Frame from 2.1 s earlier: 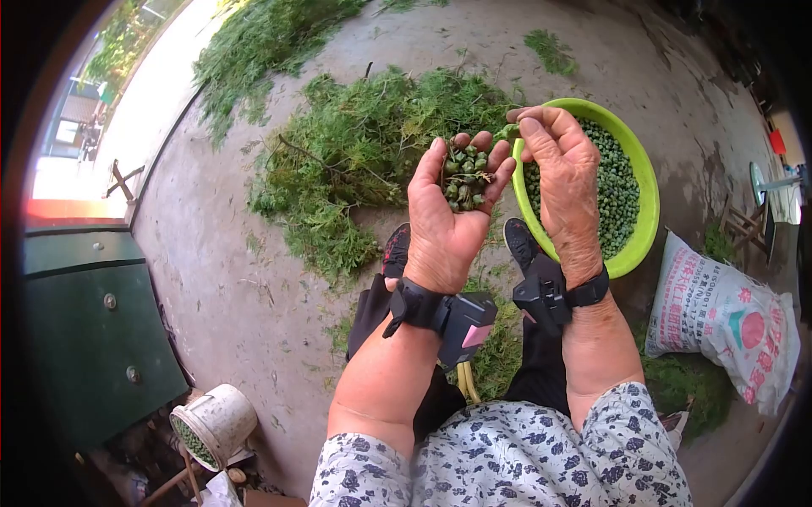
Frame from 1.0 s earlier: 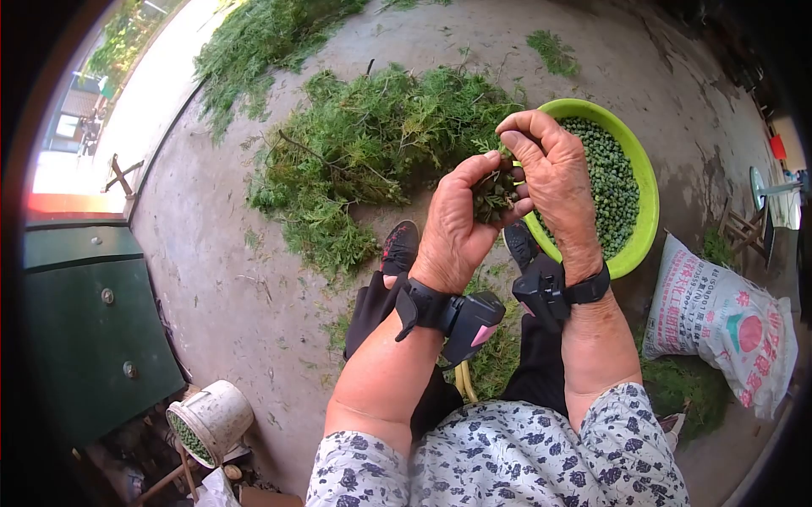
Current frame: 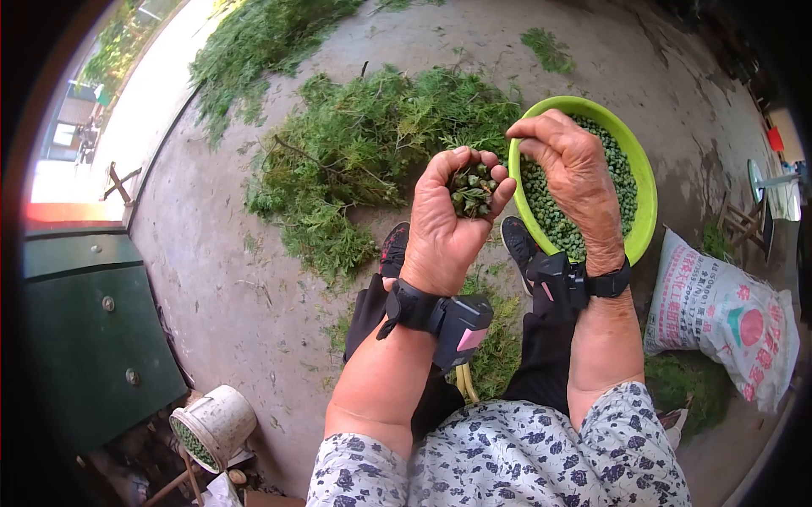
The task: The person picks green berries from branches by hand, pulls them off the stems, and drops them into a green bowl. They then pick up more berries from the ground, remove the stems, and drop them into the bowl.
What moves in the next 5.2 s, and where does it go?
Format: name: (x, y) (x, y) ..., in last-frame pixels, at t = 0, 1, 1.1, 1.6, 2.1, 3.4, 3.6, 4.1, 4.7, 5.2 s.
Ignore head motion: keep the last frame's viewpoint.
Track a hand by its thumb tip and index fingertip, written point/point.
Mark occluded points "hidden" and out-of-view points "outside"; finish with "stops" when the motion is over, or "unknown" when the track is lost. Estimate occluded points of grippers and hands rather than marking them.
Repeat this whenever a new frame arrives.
handful of green berries with stems: (472, 190) (461, 174) (460, 174) (469, 181) (473, 179) (468, 176) (467, 178) (462, 180) (467, 177) (467, 176)
left hand: (462, 150)/(470, 153) (437, 142)/(454, 138) (436, 142)/(455, 138) (448, 146)/(458, 146) (451, 145)/(469, 144) (439, 141)/(456, 140) (443, 142)/(459, 139) stops
right hand: (528, 140)/(524, 127) (499, 163)/(501, 147) (511, 146)/(514, 133) (487, 162)/(480, 146) (596, 122)/(595, 103) (504, 145)/(501, 133) (609, 112)/(616, 100) (477, 174)/(469, 156) (486, 156)/(485, 144) (493, 142)/(500, 138)

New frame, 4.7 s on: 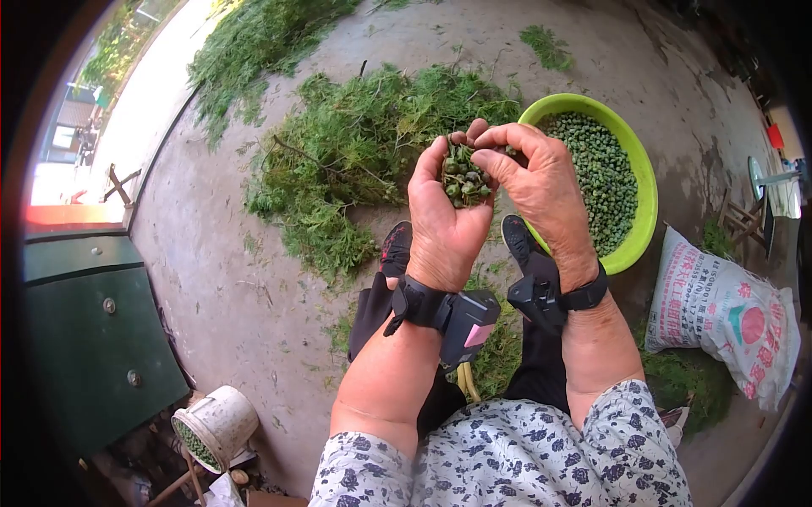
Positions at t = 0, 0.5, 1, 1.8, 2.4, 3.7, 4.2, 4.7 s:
handful of green berries with stems: (466, 176) (466, 175) (469, 177) (467, 175) (464, 178) (471, 178) (487, 187) (489, 185)
left hand: (438, 141)/(453, 137) (442, 141)/(457, 133) (441, 143)/(458, 136) (437, 139)/(457, 126) (436, 140)/(455, 130) (449, 144)/(462, 136) (479, 151)/(484, 141) (465, 142)/(489, 143)
right hand: (484, 154)/(484, 143) (492, 140)/(498, 136) (492, 146)/(491, 133) (487, 156)/(478, 142) (484, 156)/(477, 149) (616, 129)/(620, 112) (534, 128)/(526, 118) (508, 132)/(504, 130)

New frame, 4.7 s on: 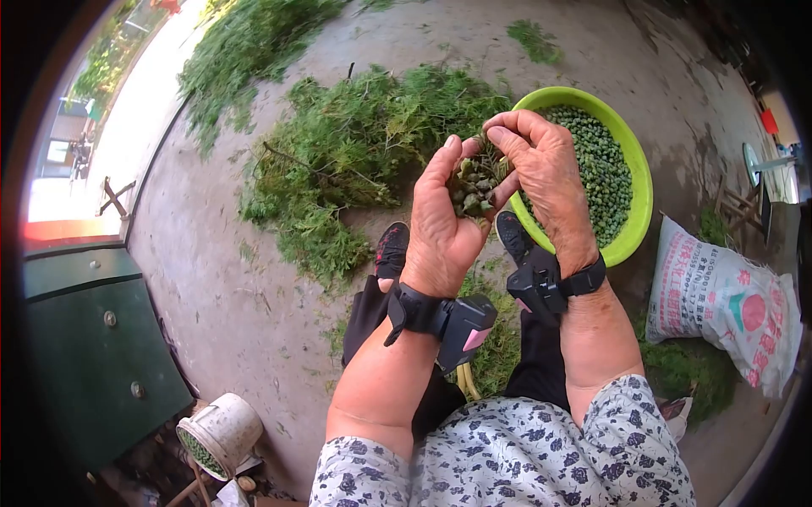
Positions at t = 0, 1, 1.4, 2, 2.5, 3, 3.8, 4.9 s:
handful of green berries with stems: (476, 184) (458, 182) (455, 182) (451, 180) (455, 195) (453, 199) (457, 197) (448, 177)
left hand: (450, 141)/(474, 141) (412, 140)/(457, 135) (403, 141)/(448, 131) (401, 142)/(453, 127) (407, 139)/(461, 138) (400, 139)/(466, 138) (401, 140)/(466, 141) (403, 144)/(448, 122)
right hand: (493, 129)/(489, 128) (473, 137)/(468, 124) (467, 146)/(451, 140) (479, 134)/(471, 126) (448, 166)/(439, 153) (448, 181)/(437, 172) (453, 176)/(441, 164) (606, 112)/(614, 94)

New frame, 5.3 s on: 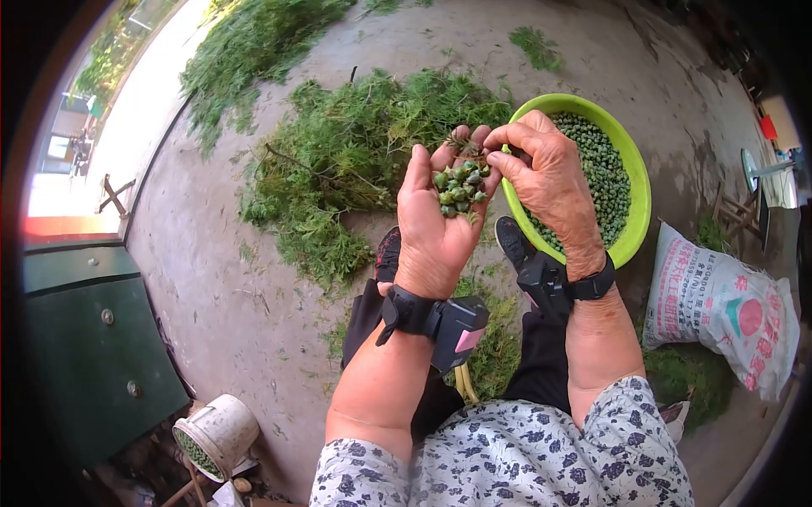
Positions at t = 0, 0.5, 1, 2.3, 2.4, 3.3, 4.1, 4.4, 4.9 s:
handful of green berries with stems: (459, 184) (455, 183) (458, 187) (436, 181) (437, 181) (420, 177) (429, 181) (438, 181) (447, 185)
left hand: (417, 147)/(465, 130) (410, 146)/(456, 126) (414, 146)/(458, 124) (392, 146)/(433, 115) (394, 146)/(435, 116) (377, 150)/(412, 117) (388, 150)/(421, 119) (396, 147)/(434, 116) (403, 145)/(448, 121)
right hand: (497, 159)/(494, 138) (487, 157)/(483, 137) (481, 163)/(467, 147) (461, 170)/(458, 154) (459, 171)/(459, 159) (472, 152)/(466, 144) (603, 130)/(599, 119) (602, 117)/(606, 106) (475, 170)/(471, 157)

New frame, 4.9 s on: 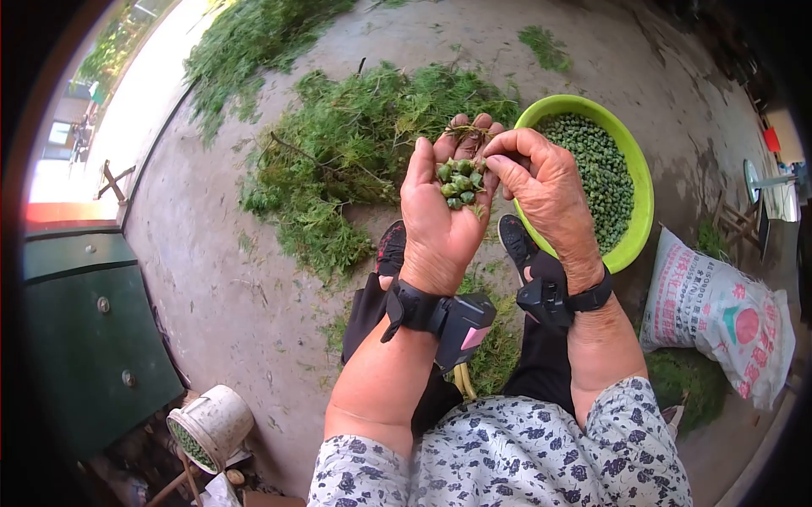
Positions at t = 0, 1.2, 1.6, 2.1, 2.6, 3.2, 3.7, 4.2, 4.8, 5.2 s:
handful of green berries with stems: (461, 181) (457, 180) (453, 181) (450, 179) (451, 180) (481, 187) (476, 186) (465, 180) (468, 185) (473, 190)
left hand: (418, 138)/(464, 117) (416, 137)/(459, 118) (415, 137)/(455, 115) (409, 141)/(448, 113) (414, 139)/(451, 120) (477, 151)/(480, 151) (466, 149)/(476, 146) (431, 137)/(470, 122) (431, 138)/(480, 123) (433, 138)/(492, 128)
right hand: (491, 168)/(487, 154) (508, 146)/(495, 133) (467, 182)/(465, 165) (476, 182)/(473, 164) (493, 165)/(485, 142) (503, 154)/(498, 141) (632, 152)/(651, 143) (517, 158)/(510, 144) (487, 166)/(478, 157) (480, 181)/(466, 159)

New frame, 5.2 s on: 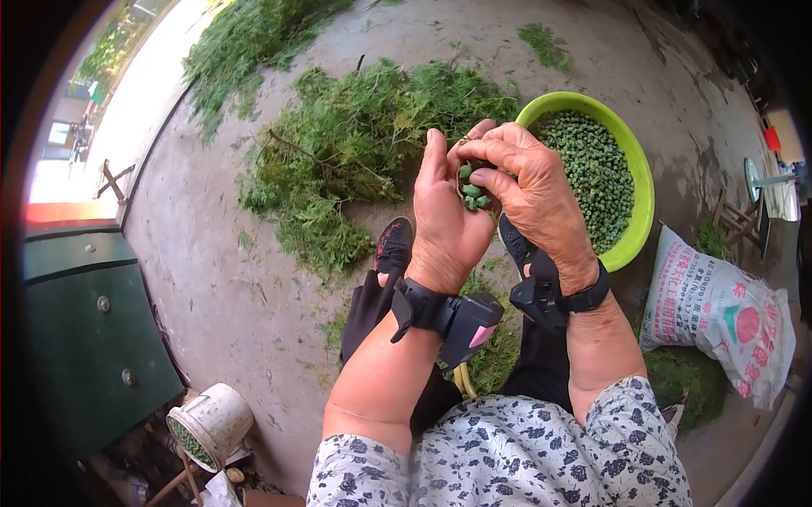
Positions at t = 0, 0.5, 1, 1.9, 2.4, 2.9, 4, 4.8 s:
handful of green berries with stems: (472, 186) (466, 183) (467, 182) (469, 189) (449, 183) (451, 172) (456, 148) hidden
left hand: (431, 134)/(491, 123) (422, 136)/(475, 122) (413, 132)/(471, 112) (415, 130)/(477, 116) (388, 131)/(450, 105) (393, 132)/(452, 109) (390, 134)/(449, 112) (559, 233)/(553, 206)
right hand: (479, 177)/(465, 155) (519, 138)/(519, 123) (529, 141)/(526, 129) (478, 172)/(473, 157) (468, 188)/(465, 176) (495, 163)/(486, 151) (507, 159)/(503, 150) (585, 137)/(585, 122)

